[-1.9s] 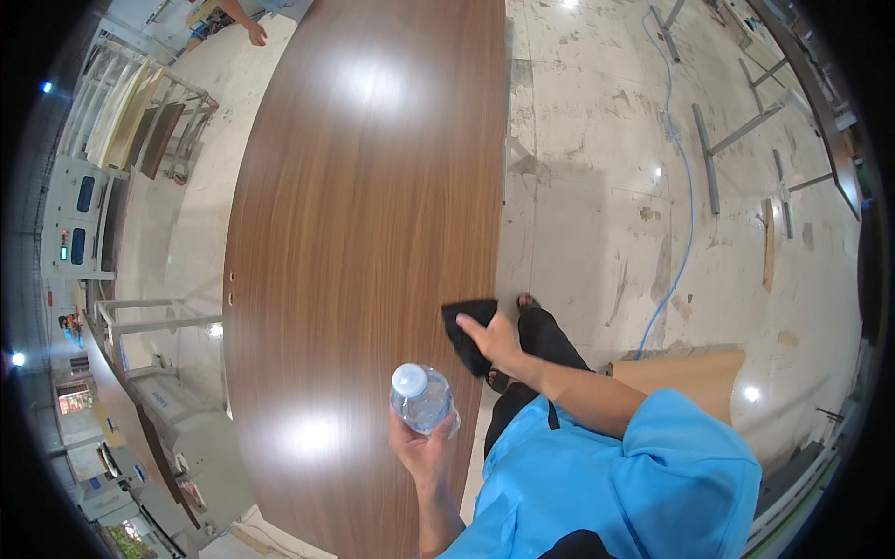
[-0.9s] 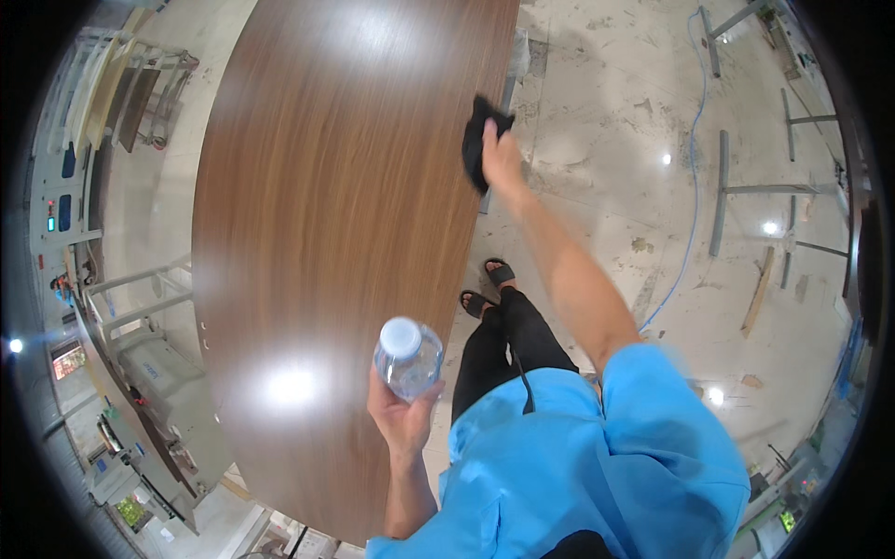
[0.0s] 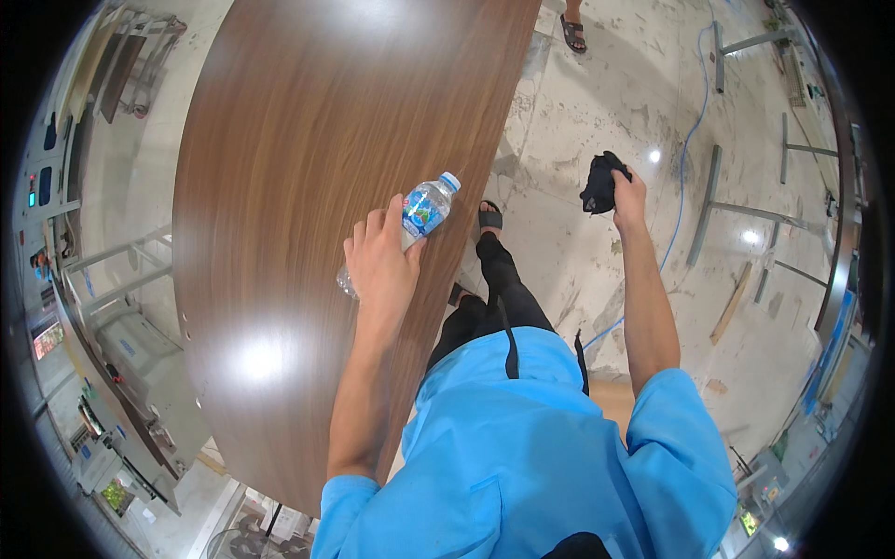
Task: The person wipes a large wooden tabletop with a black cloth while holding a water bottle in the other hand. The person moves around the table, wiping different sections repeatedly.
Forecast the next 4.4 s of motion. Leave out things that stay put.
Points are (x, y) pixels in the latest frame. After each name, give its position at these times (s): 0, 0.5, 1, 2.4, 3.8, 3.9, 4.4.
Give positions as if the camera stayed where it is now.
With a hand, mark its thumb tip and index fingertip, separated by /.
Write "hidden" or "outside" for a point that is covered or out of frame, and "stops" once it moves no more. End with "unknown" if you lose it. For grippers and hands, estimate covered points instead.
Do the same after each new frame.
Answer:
black cloth: (603, 183) (562, 178) (494, 205) (474, 194) (480, 176) (474, 192) (507, 190)
clear plastic water bottle: (404, 229) (413, 225) (411, 259) (409, 294) (387, 323) (385, 323) (394, 316)
left hand: (416, 243)/(396, 200) (426, 239)/(408, 193) (430, 282)/(389, 238) (435, 317)/(382, 265) (423, 340)/(362, 293) (423, 336)/(361, 289) (427, 335)/(362, 285)
right hand: (612, 169)/(609, 161) (561, 158)/(557, 155) (495, 184)/(500, 179) (491, 159)/(491, 172) (498, 156)/(491, 173) (499, 157)/(490, 175) (506, 175)/(497, 183)

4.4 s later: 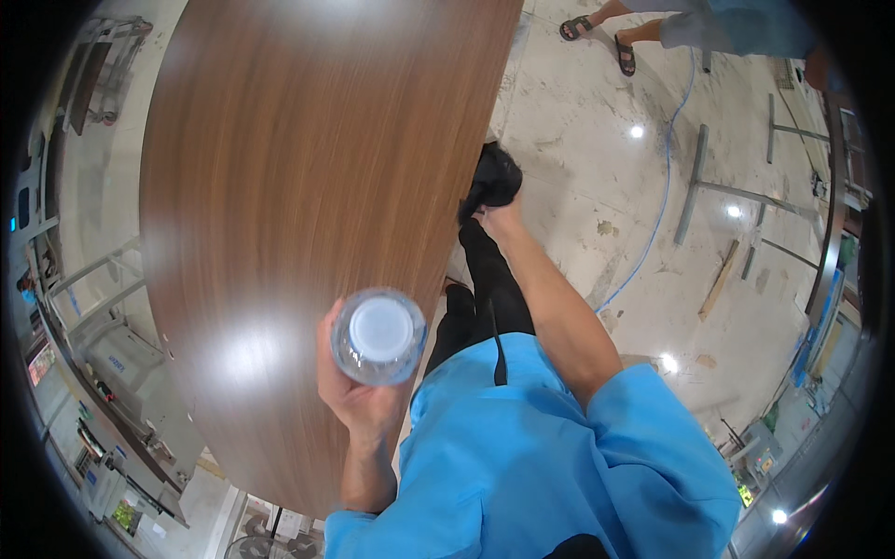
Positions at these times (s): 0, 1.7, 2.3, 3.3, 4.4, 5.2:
black cloth: (491, 179) (481, 90) (464, 167) (295, 260) (292, 265) (340, 106)
clear plastic water bottle: (378, 338) (378, 336) (383, 321) (394, 392) (321, 409) (394, 266)
left hand: (415, 357)/(340, 305) (420, 357)/(349, 303) (424, 336)/(355, 288) (415, 393)/(352, 367) (341, 405)/(302, 397) (428, 256)/(356, 255)
right hand: (490, 163)/(481, 172) (488, 83)/(483, 105) (494, 102)/(489, 118) (310, 280)/(288, 242) (328, 288)/(285, 260) (377, 146)/(343, 109)

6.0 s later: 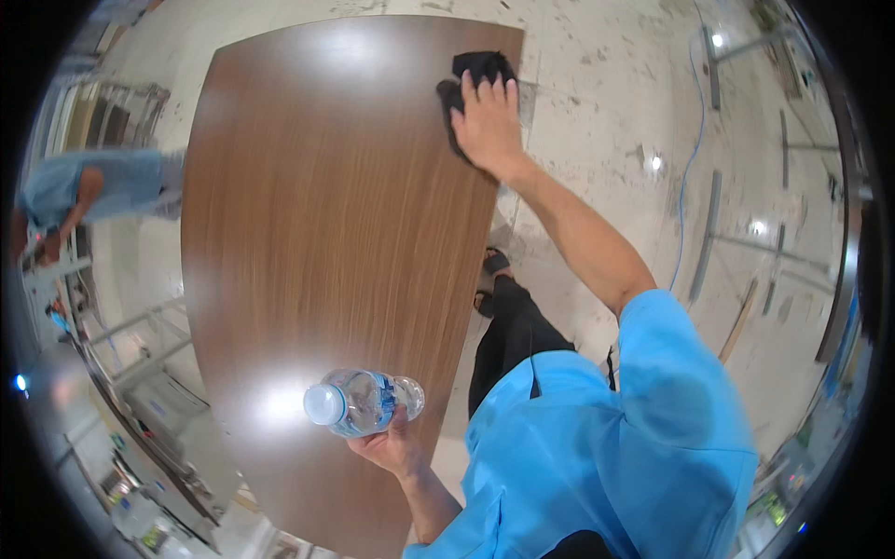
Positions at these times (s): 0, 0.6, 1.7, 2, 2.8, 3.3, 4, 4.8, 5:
black cloth: (474, 94) (452, 224) (579, 95) (484, 124) (472, 28) (286, 81) (274, 83) (232, 111) (238, 109)
clear plastic water bottle: (368, 401) (398, 385) (454, 212) (465, 159) (475, 173) (456, 122) (538, 6) outside outside
left hand: (397, 406)/(345, 387) (439, 397)/(377, 356) (506, 233)/(412, 184) (515, 178)/(426, 140) (524, 178)/(434, 168) (496, 99)/(419, 136) outside/(522, 25) outside outside
right hand: (450, 122)/(468, 80) (436, 251)/(472, 202) (598, 78)/(571, 77) (460, 123)/(492, 108) (452, 62)/(448, 44) (305, 105)/(293, 107) (305, 103)/(278, 109) (262, 119)/(236, 133) (276, 112)/(249, 128)

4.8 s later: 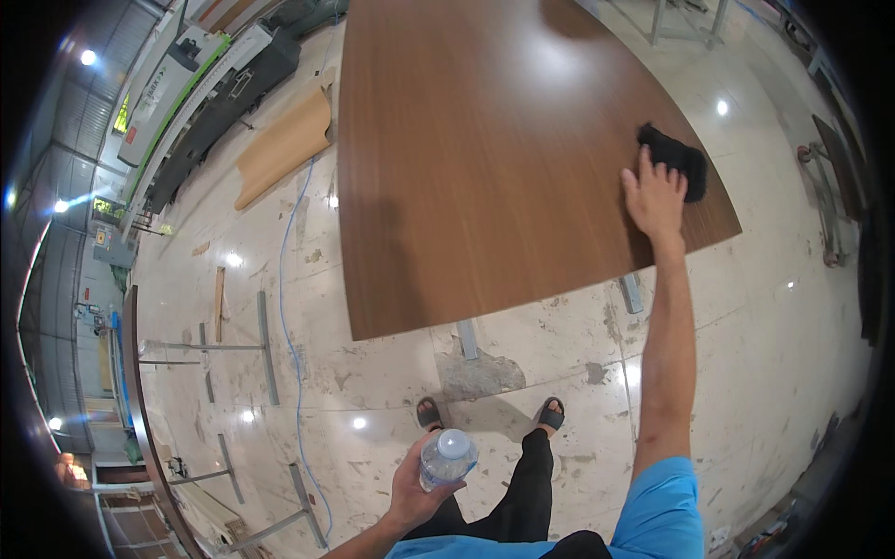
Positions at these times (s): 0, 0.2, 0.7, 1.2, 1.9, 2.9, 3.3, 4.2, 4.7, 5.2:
black cloth: (673, 162) (661, 161) (673, 202) (575, 195) (526, 499) (624, 490) (717, 329) (711, 305) (714, 283) (701, 241)
clear plastic water bottle: (446, 461) (477, 472) (468, 508) (424, 506) (519, 541) (659, 547) (656, 467) (691, 361) (686, 334) (640, 141)
left hand: (466, 485)/(437, 436) (494, 492)/(468, 448) (486, 521)/(461, 486) (447, 524)/(423, 494) (532, 555)/(514, 525) outside/(668, 527) (659, 490)/(655, 451) (702, 365)/(683, 357) (693, 355)/(677, 325) (656, 160)/(627, 130)
right hand: (631, 170)/(650, 145) (613, 177)/(631, 151) (617, 208)/(637, 181) (542, 231)/(541, 224) (538, 493)/(534, 487) (636, 489)/(632, 478) (727, 327)/(723, 318) (727, 303)/(713, 299) (726, 279)/(719, 267) (704, 239)/(706, 227)

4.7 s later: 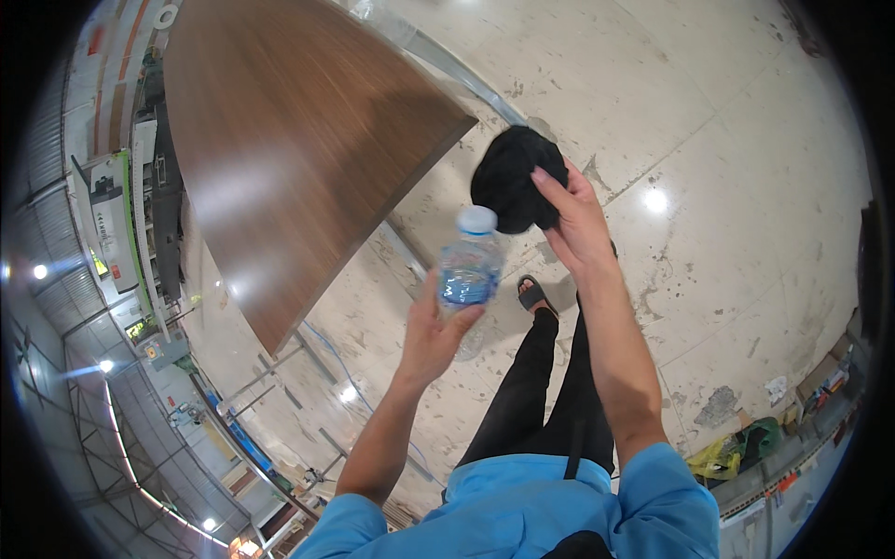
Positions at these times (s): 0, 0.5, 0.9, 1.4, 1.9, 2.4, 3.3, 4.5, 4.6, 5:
black cloth: (517, 179) (471, 133) (476, 126) (471, 141) (475, 126) (475, 126) (473, 130) stops
clear plastic water bottle: (468, 277) (252, 163) (262, 154) (257, 165) stops
left hand: (478, 304)/(459, 264) (271, 166)/(246, 156) (279, 155)/(252, 145) (282, 164)/(261, 150) (279, 161)/(253, 149) stops
right hand: (536, 165)/(526, 148) (473, 128)/(475, 107) (480, 119)/(476, 105) (480, 127)/(470, 120) (471, 125)/(468, 117) (472, 121)/(466, 118) (479, 116)/(469, 115) (473, 120)/(466, 117) (473, 120)/(465, 116) (473, 121)/(471, 100)

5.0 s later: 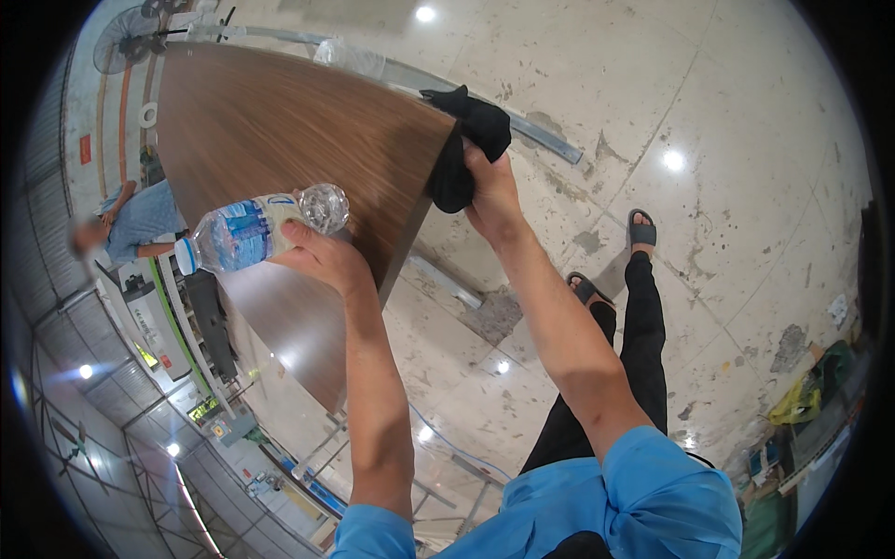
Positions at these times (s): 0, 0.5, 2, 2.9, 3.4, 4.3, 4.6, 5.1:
black cloth: (466, 143) (465, 138) (469, 129) (472, 127) (478, 128) (478, 126) (478, 128) (443, 193)
right hand: (467, 131)/(458, 111) (458, 134)/(452, 112) (461, 134)/(459, 118) (463, 133)/(462, 120) (470, 137)/(474, 115) (471, 136)/(472, 113) (467, 141)/(468, 118) (440, 165)/(439, 141)

